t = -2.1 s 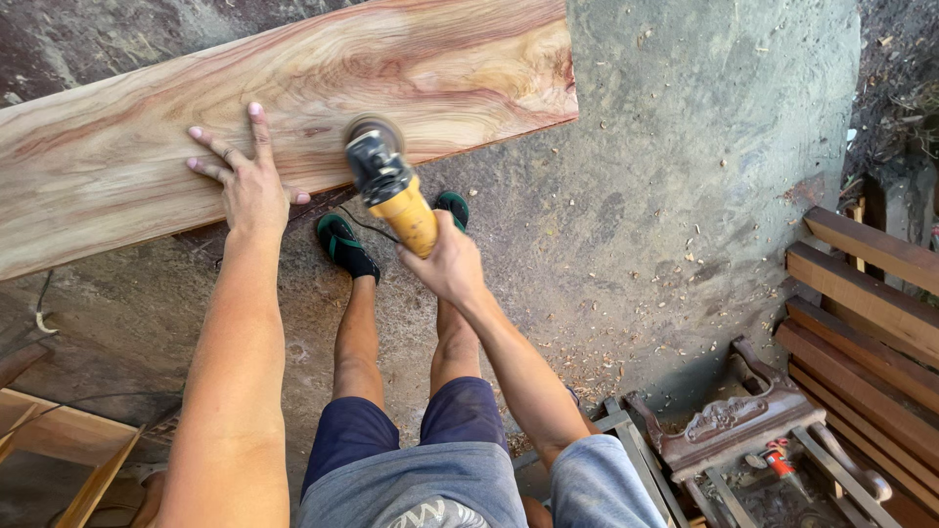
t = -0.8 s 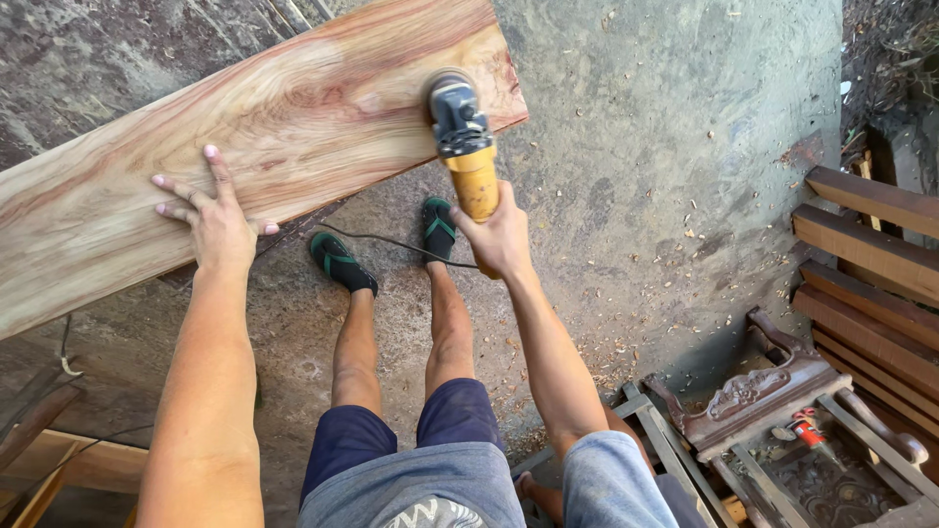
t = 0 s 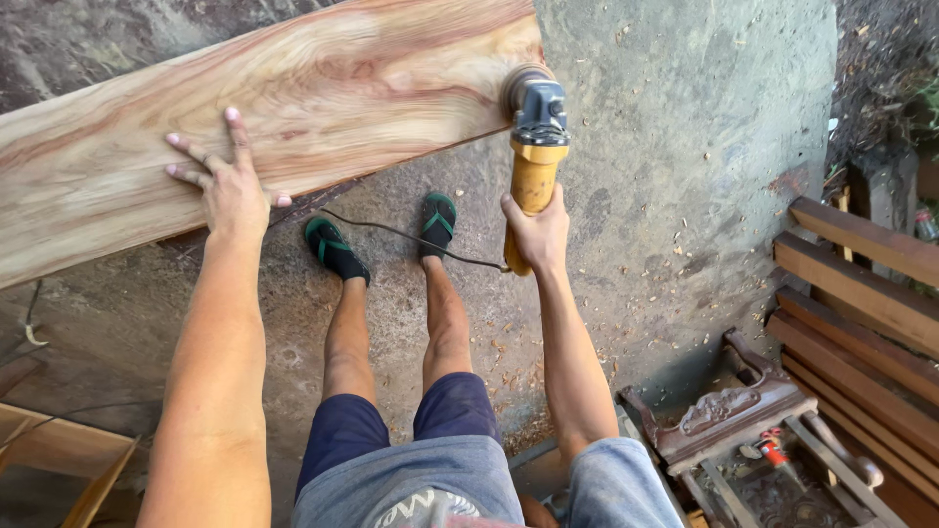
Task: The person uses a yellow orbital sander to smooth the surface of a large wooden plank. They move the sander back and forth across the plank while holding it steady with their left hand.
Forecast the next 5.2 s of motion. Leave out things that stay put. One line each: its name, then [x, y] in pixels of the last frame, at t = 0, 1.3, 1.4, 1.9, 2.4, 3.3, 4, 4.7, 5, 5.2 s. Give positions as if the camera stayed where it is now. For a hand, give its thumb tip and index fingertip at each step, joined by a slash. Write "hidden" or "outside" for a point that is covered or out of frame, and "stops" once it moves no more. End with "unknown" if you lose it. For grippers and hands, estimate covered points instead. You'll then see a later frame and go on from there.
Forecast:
yellow electric sander: [538, 154] [345, 253] [397, 247] [314, 253] [352, 245] [460, 215] [440, 219] [510, 198] [515, 184] [461, 198]
large wooden plank: [242, 129] [219, 169] [215, 168] [267, 154] [224, 162] [238, 167] [257, 153] [267, 145] [255, 158] [221, 173]
left hand: [292, 204]/[227, 114] [199, 228]/[155, 167] [190, 229]/[151, 168] [168, 180]/[174, 180] [136, 213]/[159, 154] [263, 213]/[153, 151] [251, 218]/[139, 157] [246, 221]/[141, 163] [261, 223]/[157, 170] [262, 226]/[164, 165]
right hand: [505, 199]/[531, 192] [343, 305]/[373, 279] [378, 295]/[409, 278] [313, 306]/[345, 276] [346, 298]/[377, 274] [434, 257]/[463, 242] [429, 271]/[457, 248] [488, 237]/[514, 221] [486, 231]/[511, 223] [436, 245]/[466, 235]

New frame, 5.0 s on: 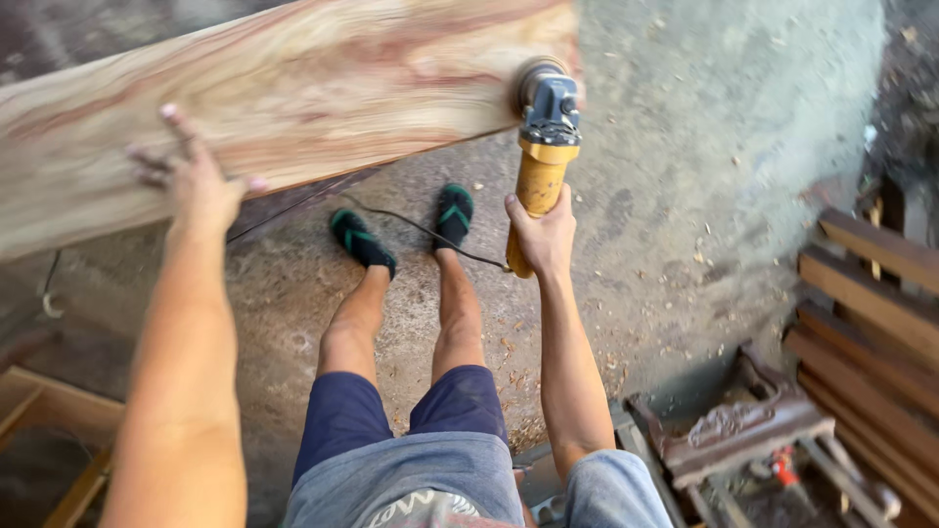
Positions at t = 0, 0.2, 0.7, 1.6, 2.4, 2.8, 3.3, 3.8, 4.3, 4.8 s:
yellow electric sander: [547, 150] [488, 159] [294, 165] [389, 151] [428, 118] [536, 98] [390, 96] [467, 84] [526, 83] [517, 107]
large wooden plank: [264, 103] [225, 114] [192, 121] [254, 129] [256, 124] [242, 123] [239, 121] [253, 124] [264, 116] [271, 113]
left hand: [266, 176]/[155, 103] [266, 178]/[163, 98] [277, 180]/[158, 115] [337, 177]/[223, 111] [351, 177]/[243, 96] [357, 174]/[254, 95] [343, 171]/[240, 94] [346, 169]/[242, 91] [348, 175]/[243, 94] [353, 171]/[245, 87]
right hand: [511, 199]/[538, 193] [456, 210]/[489, 203] [293, 231]/[333, 199] [388, 214]/[426, 184] [427, 182]/[463, 158] [495, 145]/[527, 131] [381, 165]/[416, 146] [450, 146]/[489, 129] [487, 135]/[524, 119] [492, 156]/[526, 145]

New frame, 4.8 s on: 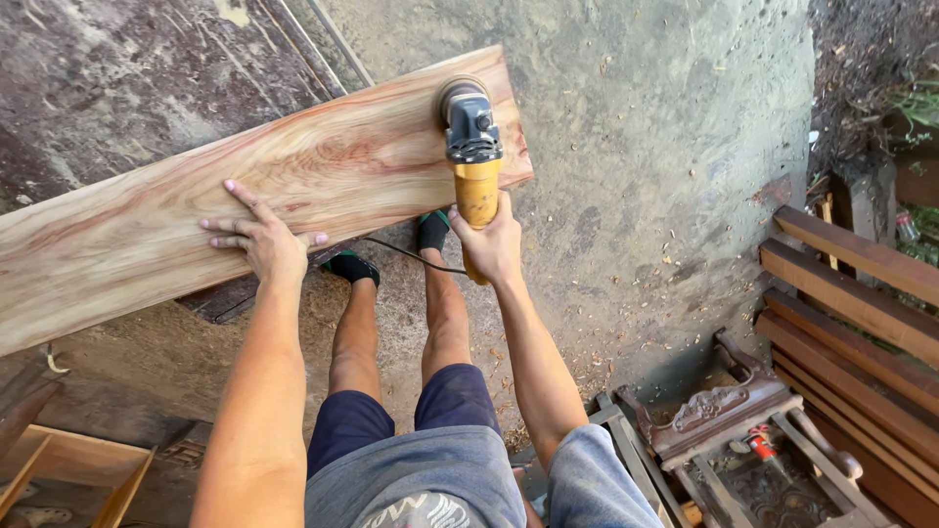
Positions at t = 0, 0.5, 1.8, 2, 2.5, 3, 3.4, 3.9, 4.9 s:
yellow electric sander: [474, 164] [491, 170] [522, 193] [512, 208] [454, 213] [471, 183] [513, 179] [419, 252] [471, 279]
large wooden plank: [249, 198] [263, 192] [273, 177] [272, 171] [260, 183] [260, 193] [243, 209] [210, 252] [252, 270]
left hand: [333, 234]/[222, 181] [327, 232]/[218, 183] [322, 227]/[212, 181] [321, 224]/[208, 175] [322, 229]/[208, 181] [331, 235]/[220, 188] [325, 243]/[214, 199] [343, 258]/[250, 231] [486, 329]/[447, 276]
right hand: [457, 212]/[488, 195] [472, 217]/[499, 201] [500, 236]/[525, 223] [494, 247]/[519, 232] [447, 260]/[476, 234] [452, 231]/[481, 213] [478, 227]/[507, 213] [401, 299]/[432, 277] [454, 329]/[482, 298]

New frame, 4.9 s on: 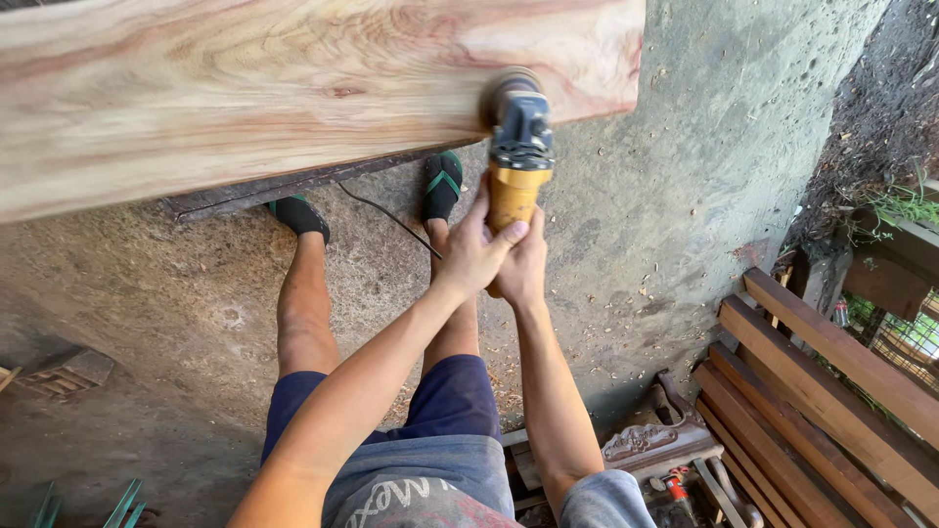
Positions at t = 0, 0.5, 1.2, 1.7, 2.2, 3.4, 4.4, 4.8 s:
yellow electric sander: [518, 172] [427, 159] [523, 136] [539, 125] [364, 127] [466, 99] [249, 151] [82, 149]
large wooden plank: [279, 81] [279, 81] [258, 92] [252, 101] [227, 106] [251, 104] [168, 108] [170, 105]
left hand: [531, 222]/[492, 164] [364, 189]/[307, 128] [271, 187]/[156, 117] [270, 184]/[155, 120] [273, 186]/[158, 122] [269, 188]/[150, 130] [24, 199]/outside outside
right hand: [482, 229]/[516, 203] [412, 226]/[450, 187] [484, 191]/[514, 179] [498, 176]/[528, 162] [359, 194]/[393, 167] [445, 166]/[478, 142] [236, 219]/[276, 191] [92, 221]/[134, 186]

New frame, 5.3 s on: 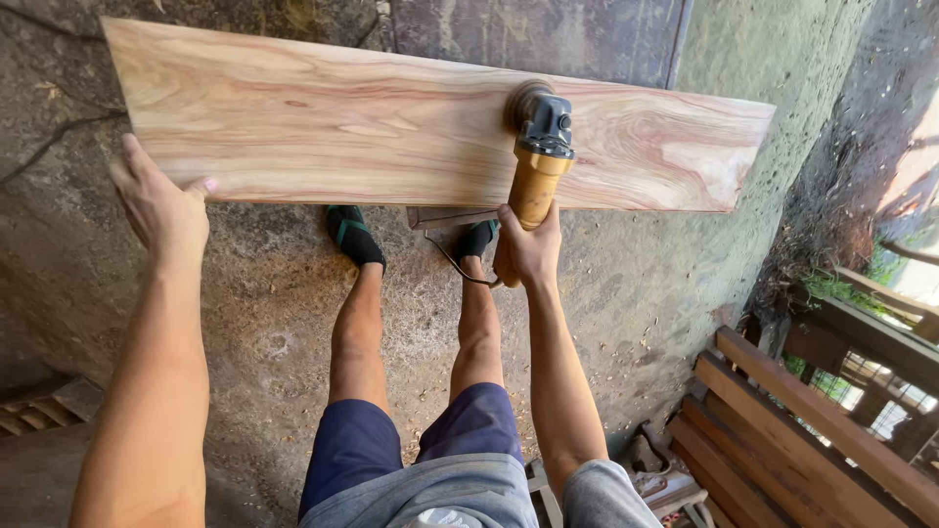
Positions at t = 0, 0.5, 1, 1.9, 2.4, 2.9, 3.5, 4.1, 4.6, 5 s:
yellow electric sander: [540, 161] [530, 134] [670, 134] [418, 143] [567, 153] [580, 153] [606, 105] [682, 119] [637, 104] [690, 114]
large wooden plank: [448, 135] [451, 122] [411, 115] [461, 98] [465, 89] [496, 82] [490, 66] [495, 67] [497, 53] [483, 52]
left hand: [207, 182]/[116, 134] [355, 181]/[318, 98] [318, 177]/[266, 88] [286, 145]/[255, 42] [284, 133]/[252, 29] [447, 131]/[467, 47] [459, 132]/[467, 25] [465, 129]/[471, 17] [458, 123]/[454, 2] [447, 119]/outside
right hand: [498, 206]/[522, 196] [508, 192]/[535, 180] [628, 173]/[641, 167] [411, 200]/[444, 179] [535, 189]/[556, 182] [566, 197]/[585, 183] [594, 150]/[611, 138] [660, 145]/[668, 147] [631, 147]/[646, 131] [673, 137]/[678, 140]

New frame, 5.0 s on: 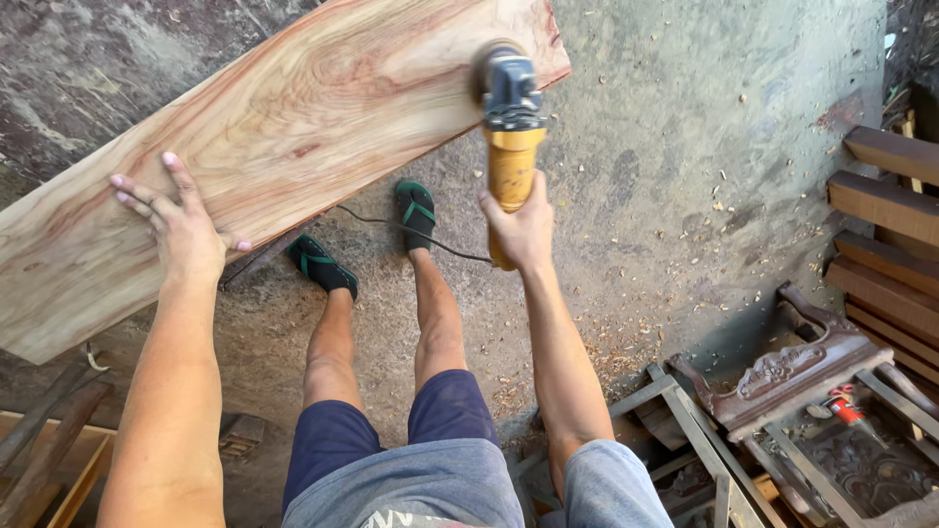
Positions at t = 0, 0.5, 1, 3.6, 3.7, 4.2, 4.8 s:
yellow electric sander: [512, 139] [507, 154] [506, 214] [225, 336] [253, 326] [229, 325] [317, 296]
large wooden plank: [264, 151] [258, 159] [272, 181] [175, 237] [184, 231] [259, 192] [236, 206]
left hand: [252, 241]/[160, 150] [247, 251]/[151, 168] [263, 252]/[195, 170] outside outside [103, 306]/outside [90, 303]/outside
right hand: [482, 191]/[514, 175] [483, 204]/[514, 183] [476, 260]/[505, 242] [229, 386]/[250, 353] [253, 376]/[277, 345] [235, 376]/[261, 342] [301, 341]/[328, 320]

